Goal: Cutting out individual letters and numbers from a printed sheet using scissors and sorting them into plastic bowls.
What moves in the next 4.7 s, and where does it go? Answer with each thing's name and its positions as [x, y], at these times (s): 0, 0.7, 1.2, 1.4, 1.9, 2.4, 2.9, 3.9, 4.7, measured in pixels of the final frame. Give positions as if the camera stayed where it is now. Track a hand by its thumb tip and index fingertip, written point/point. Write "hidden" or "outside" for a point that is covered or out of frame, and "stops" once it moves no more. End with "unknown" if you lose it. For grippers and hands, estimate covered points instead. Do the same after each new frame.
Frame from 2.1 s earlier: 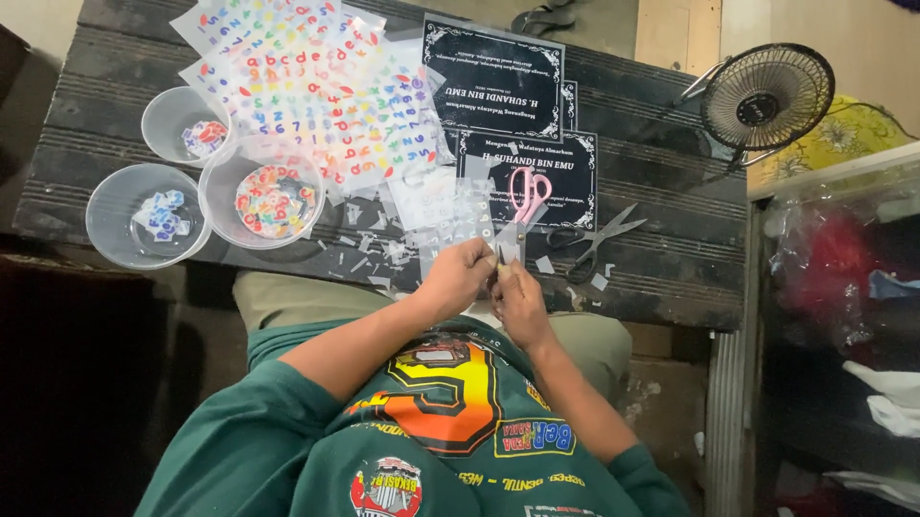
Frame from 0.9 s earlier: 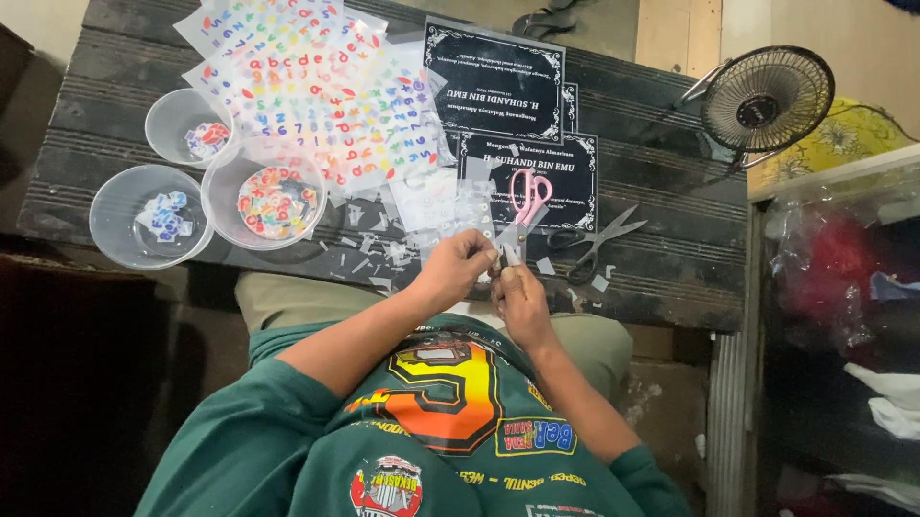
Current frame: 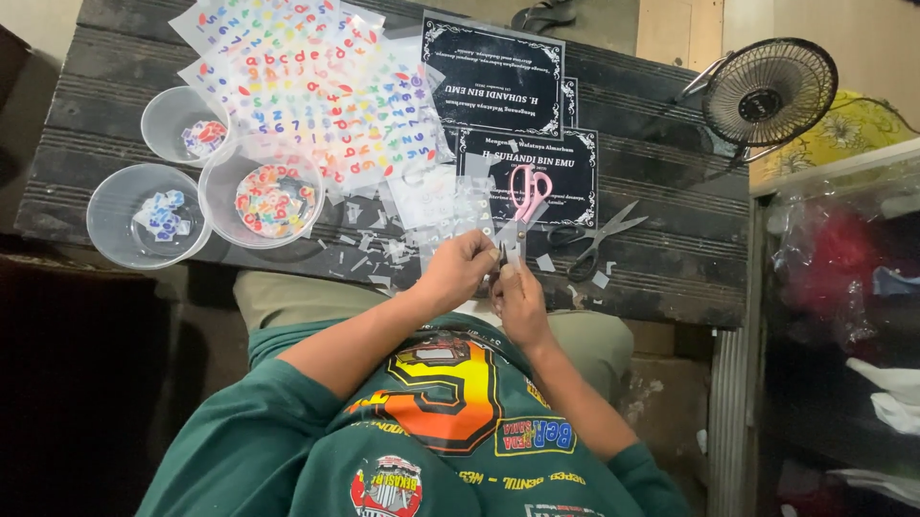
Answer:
tiny yellow letter cutout: [499, 254] [498, 255] [499, 254] [499, 254] [500, 253] [490, 246] [492, 248] [492, 251] [472, 238]
left hand: [493, 254]/[492, 263] [492, 254]/[489, 264] [492, 253]/[489, 263] [493, 250]/[491, 261] [495, 248]/[489, 254] [484, 243]/[487, 245] [487, 248]/[490, 243] [487, 251]/[494, 244] [470, 240]/[472, 228]
right hand: [510, 259]/[494, 286] [511, 259]/[495, 287] [512, 262]/[497, 288] [512, 263]/[497, 290] [513, 262]/[495, 284] [510, 260]/[490, 273] [508, 259]/[489, 276] [513, 260]/[492, 273] [525, 260]/[504, 263]

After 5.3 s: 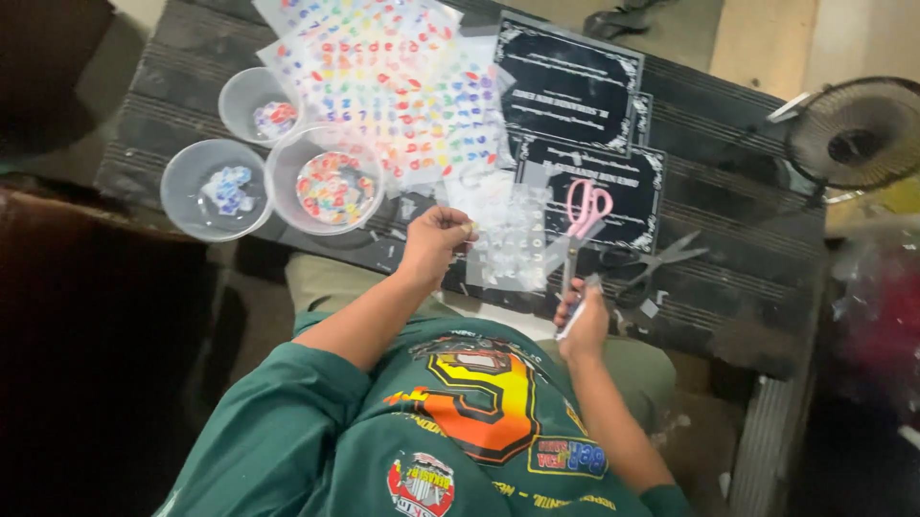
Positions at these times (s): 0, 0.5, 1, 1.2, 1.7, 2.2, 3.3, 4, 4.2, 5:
tiny yellow letter cutout: [473, 228] [364, 201] hidden hidden hidden hidden hidden hidden hidden hidden
translucent half sheet of colorful letters and numbers: [506, 240] [506, 240] [506, 240] [506, 240] [528, 237] [524, 257] [538, 200] [556, 234] [583, 273] [567, 260]
left hand: [467, 229]/[464, 222] [362, 200]/[350, 196] [422, 216]/[413, 186] [473, 274]/[484, 247] [466, 305]/[484, 262] [465, 296]/[478, 275] [468, 220]/[468, 218] [483, 234]/[494, 236] [494, 250]/[508, 260] [496, 254]/[481, 237]
right hand: [589, 288]/[574, 283] [588, 293]/[583, 285] [584, 294]/[580, 287] [570, 291]/[569, 288] [569, 288]/[567, 289] [570, 288]/[567, 289] [572, 291]/[569, 290] [572, 292]/[575, 272] [559, 291]/[579, 271] [574, 287]/[559, 294]

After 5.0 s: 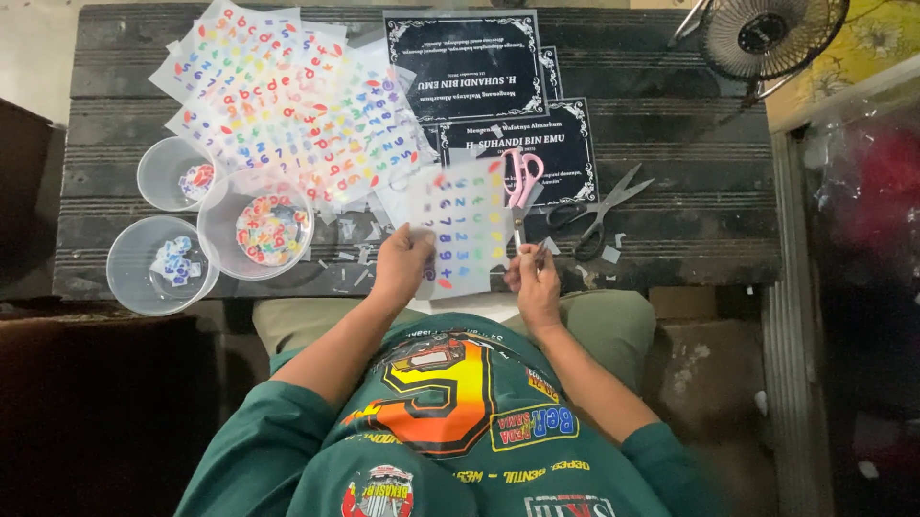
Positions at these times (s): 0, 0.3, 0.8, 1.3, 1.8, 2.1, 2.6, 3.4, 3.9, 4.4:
small metal thread snips: [533, 261] [505, 278] [514, 274] [504, 279] [506, 279] [510, 273] [506, 270] [510, 266] stops
translucent half sheet of colorful letters and numbers: [459, 228] [438, 211] [439, 206] [440, 206] [464, 218] [465, 220] [468, 218] [462, 213] [472, 222] [473, 222]
left hand: [434, 241]/[419, 229] [427, 239]/[420, 227] [425, 237]/[420, 222] [420, 236]/[414, 224] [440, 246]/[439, 234] [447, 249]/[447, 237] [449, 252]/[443, 235] [452, 259]/[444, 236] [456, 264]/[451, 239] [457, 263]/[449, 231]
right hand: [525, 249]/[515, 260] [503, 265]/[499, 276] [517, 265]/[500, 265] [508, 271]/[486, 271] [506, 258]/[490, 287] [513, 259]/[499, 289] [509, 258]/[498, 288] [514, 263]/[499, 291] [516, 259]/[504, 308] [511, 256]/[504, 313]

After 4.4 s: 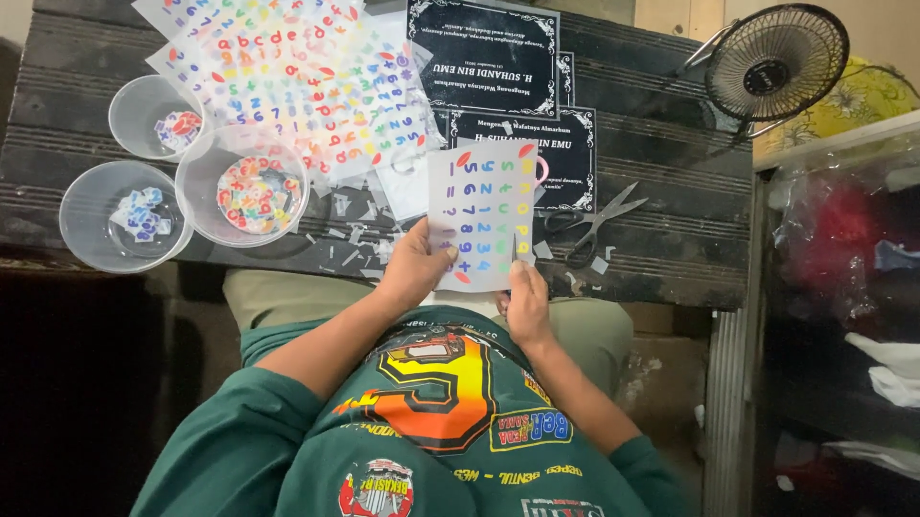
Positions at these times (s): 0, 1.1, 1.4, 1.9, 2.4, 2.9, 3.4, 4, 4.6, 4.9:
right hand: [517, 256]/[502, 312] [518, 252]/[500, 308] [518, 250]/[500, 308] [522, 249]/[500, 298] [521, 246]/[496, 299] [523, 247]/[496, 293] [523, 248]/[496, 287] [522, 247]/[494, 276] stops

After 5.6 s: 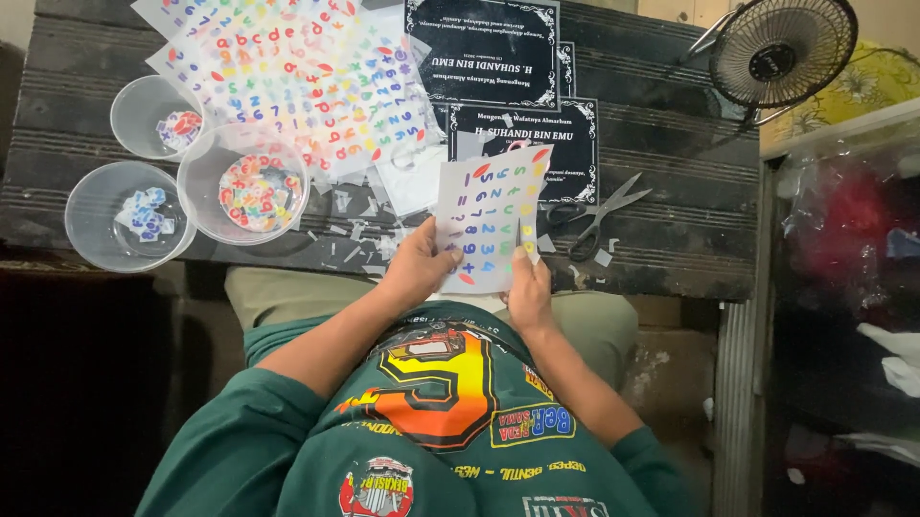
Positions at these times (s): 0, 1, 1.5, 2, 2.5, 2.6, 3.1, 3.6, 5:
small metal thread snips: [517, 250] [517, 245] [514, 244] [516, 259] [538, 252] [545, 228] [548, 223] [548, 227] [496, 248]
translucent half sheet of colorful letters and numbers: [490, 220] [488, 225] [483, 224] [487, 203] [500, 193] [503, 200] [563, 141] [554, 147] [530, 166]
left hand: [464, 261]/[461, 228] [462, 262]/[464, 231] [463, 265]/[463, 230] [457, 243]/[458, 209] [446, 210]/[457, 190] [451, 213]/[463, 190] [489, 230]/[477, 224] [503, 212]/[491, 206] [483, 207]/[490, 200]
right hand: [521, 237]/[492, 267] [517, 235]/[492, 260] [516, 236]/[493, 263] [521, 243]/[496, 271] [541, 218]/[527, 215] [533, 215]/[523, 225] [557, 183]/[561, 195] [536, 194]/[542, 191] [503, 239]/[481, 267]

